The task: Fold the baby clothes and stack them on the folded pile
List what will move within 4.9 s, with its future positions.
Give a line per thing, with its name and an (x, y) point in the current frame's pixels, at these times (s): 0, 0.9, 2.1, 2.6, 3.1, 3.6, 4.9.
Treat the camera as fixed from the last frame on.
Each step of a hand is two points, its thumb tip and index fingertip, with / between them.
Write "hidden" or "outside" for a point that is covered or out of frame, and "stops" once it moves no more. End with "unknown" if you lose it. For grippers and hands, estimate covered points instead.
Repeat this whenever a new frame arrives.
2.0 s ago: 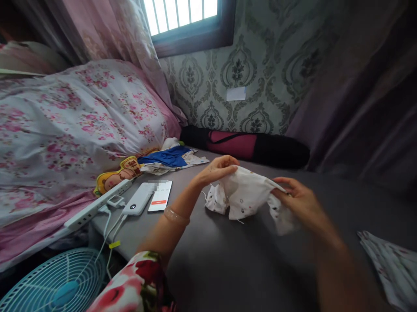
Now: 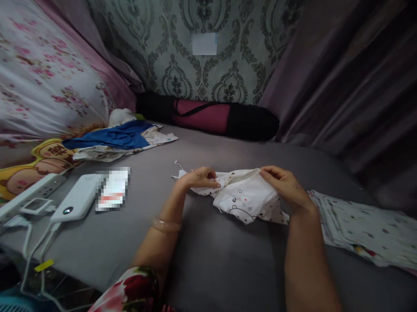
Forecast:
white baby shirt with hippo print: (244, 196) (245, 199) (244, 195) (243, 195) (250, 154) (255, 213) (243, 165)
left hand: (220, 186)/(215, 181) (198, 172)/(201, 172) (216, 165)/(218, 166) (223, 165)/(219, 166) (213, 105)/(210, 109) (217, 125)/(211, 131) (222, 122)/(218, 121)
right hand: (261, 172)/(257, 172) (259, 178)/(256, 181) (266, 175)/(262, 177) (265, 178)/(261, 178) (307, 117)/(293, 121) (374, 128)/(334, 137) (303, 143)/(292, 142)

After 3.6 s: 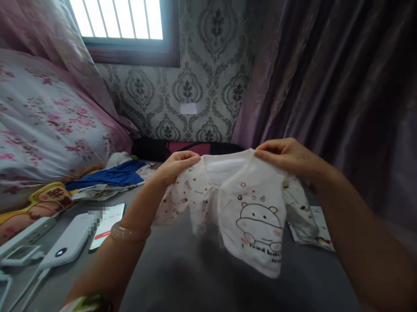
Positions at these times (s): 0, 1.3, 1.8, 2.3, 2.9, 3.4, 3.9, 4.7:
white baby shirt with hippo print: (228, 204) (220, 181) (218, 178) (220, 173) (214, 237) (210, 236) (209, 213) (210, 209)
left hand: (202, 158)/(199, 162) (204, 156)/(202, 156) (205, 154)/(203, 156) (199, 150)/(198, 153) (184, 172)/(183, 174) (194, 196)/(192, 199) (197, 182)/(194, 184) (200, 181)/(197, 179)
right hand: (256, 154)/(253, 159) (247, 164)/(245, 164) (243, 156)/(243, 158) (245, 150)/(243, 151) (248, 176)/(244, 177) (225, 199)/(226, 203) (223, 185)/(224, 188) (230, 179)/(231, 187)

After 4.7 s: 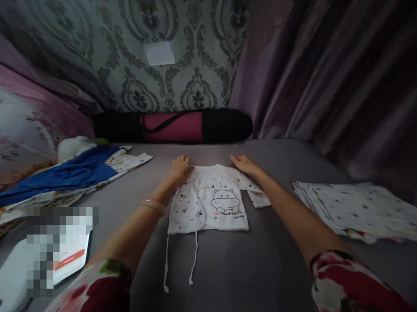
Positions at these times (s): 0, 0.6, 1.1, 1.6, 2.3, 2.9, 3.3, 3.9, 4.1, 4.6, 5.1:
left hand: (192, 166)/(189, 163) (232, 175)/(232, 172) (239, 182)/(235, 171) (237, 182)/(234, 170) (161, 183)/(162, 185) (152, 201)/(146, 203) (130, 178)/(133, 179) (169, 178)/(175, 172) (172, 182)/(171, 174) (160, 197)/(156, 196) (157, 238)/(156, 241)
right hand: (231, 159)/(233, 168) (257, 196)/(259, 191) (279, 188)/(275, 188) (240, 182)/(240, 173) (232, 172)/(227, 166) (180, 177)/(184, 168) (176, 179)/(180, 168) (177, 179)/(180, 169) (178, 179)/(180, 169) (182, 171)/(184, 162) (212, 216)/(210, 218)

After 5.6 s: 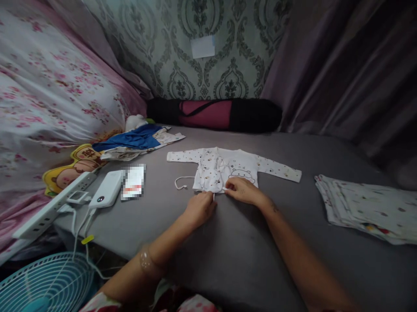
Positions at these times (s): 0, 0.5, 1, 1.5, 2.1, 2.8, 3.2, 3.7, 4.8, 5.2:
left hand: (215, 203)/(213, 205) (228, 181)/(225, 184) (227, 186)/(225, 182) (225, 176)/(227, 177) (232, 190)/(237, 189) (219, 158)/(221, 160) (216, 158)/(218, 158) (221, 161)/(221, 160) (222, 153)/(221, 159) (224, 157)/(222, 162)
right hand: (227, 191)/(226, 190) (237, 176)/(236, 179) (238, 174)/(233, 171) (235, 162)/(233, 167) (226, 171)/(224, 173) (228, 162)/(227, 168) (221, 161)/(225, 163) (226, 160)/(226, 163) (223, 159)/(221, 160) (233, 158)/(229, 157)

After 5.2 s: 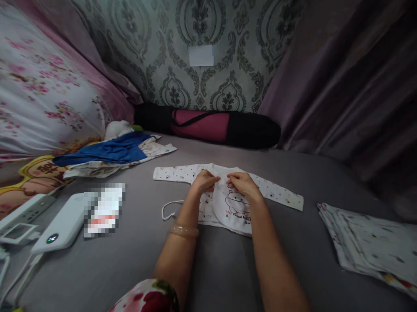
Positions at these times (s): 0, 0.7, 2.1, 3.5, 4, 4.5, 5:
left hand: (220, 178)/(218, 183) (214, 187)/(213, 186) (211, 190)/(209, 188) (228, 223)/(233, 221) (260, 240)/(260, 237) (258, 235)/(261, 234) (253, 245)/(249, 242)
right hand: (230, 179)/(225, 177) (233, 179)/(231, 175) (214, 162)/(212, 156) (271, 215)/(266, 213) (276, 202)/(263, 199) (278, 197)/(264, 193) (239, 197)/(233, 185)

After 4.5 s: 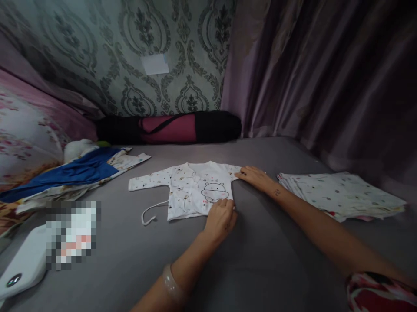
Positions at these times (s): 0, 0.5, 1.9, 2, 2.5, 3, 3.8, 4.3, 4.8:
left hand: (231, 212)/(235, 210) (225, 220)/(224, 219) (166, 214)/(163, 221) (166, 214)/(161, 220) (166, 214)/(154, 216) (166, 214)/(153, 216) (144, 216)/(142, 209) (135, 205)/(138, 205) (201, 196)/(202, 189)
right hand: (245, 177)/(235, 177) (213, 185)/(208, 177) (194, 204)/(193, 192) (194, 205)/(192, 192) (175, 209)/(180, 212) (170, 196)/(169, 190) (148, 252)/(161, 221) (215, 220)/(210, 223) (217, 193)/(212, 185)

